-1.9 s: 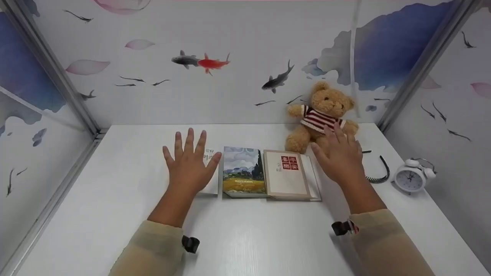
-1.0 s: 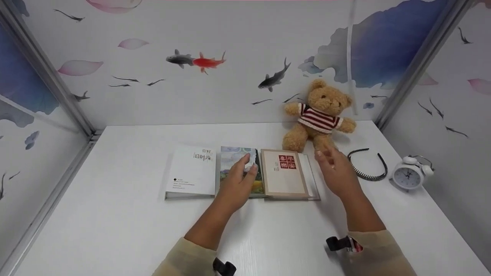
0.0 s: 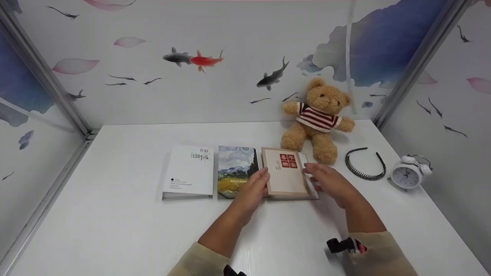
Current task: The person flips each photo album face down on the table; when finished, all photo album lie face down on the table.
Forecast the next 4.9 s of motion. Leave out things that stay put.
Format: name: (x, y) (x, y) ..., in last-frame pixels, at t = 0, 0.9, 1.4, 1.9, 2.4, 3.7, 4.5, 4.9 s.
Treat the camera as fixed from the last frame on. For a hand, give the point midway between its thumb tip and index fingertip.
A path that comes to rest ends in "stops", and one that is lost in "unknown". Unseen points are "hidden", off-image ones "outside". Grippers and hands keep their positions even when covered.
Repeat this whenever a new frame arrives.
beige photo album with red characters: (285, 172) (294, 165) (299, 164) (308, 167) (307, 174) (301, 181) stops
left hand: (271, 171) (286, 167) (294, 164) (300, 170) (299, 180) (294, 180) (249, 158) (212, 157)
right hand: (308, 166) (302, 166) (305, 156) (321, 149) (328, 149) (322, 165) (292, 160) (261, 156)

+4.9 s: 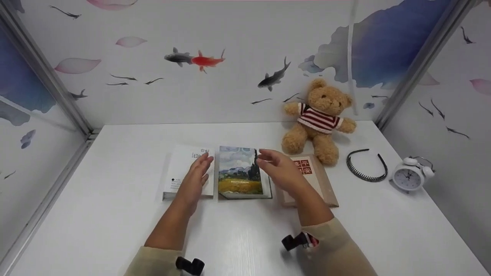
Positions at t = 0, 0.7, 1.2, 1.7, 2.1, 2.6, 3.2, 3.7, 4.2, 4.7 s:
left hand: (213, 158) (219, 164) (213, 158) (218, 156) (224, 156) (233, 165) (233, 171) (231, 169) (188, 159) (157, 167)
right hand: (262, 157) (255, 167) (245, 171) (242, 167) (247, 158) (260, 155) (267, 159) (263, 163) (234, 165) (198, 170)

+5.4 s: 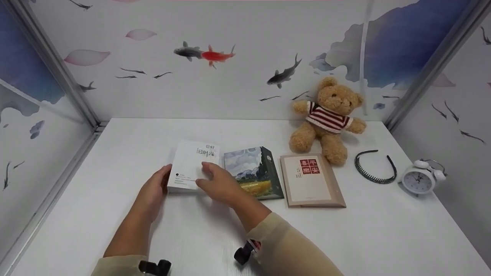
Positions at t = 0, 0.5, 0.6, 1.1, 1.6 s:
white photo album with black text: (194, 166) (186, 165) (184, 164) (176, 161) (184, 158)
left hand: (174, 166) (163, 159) (161, 158) (155, 152) (168, 151)
right hand: (204, 171) (192, 169) (190, 167) (184, 157) (197, 154)

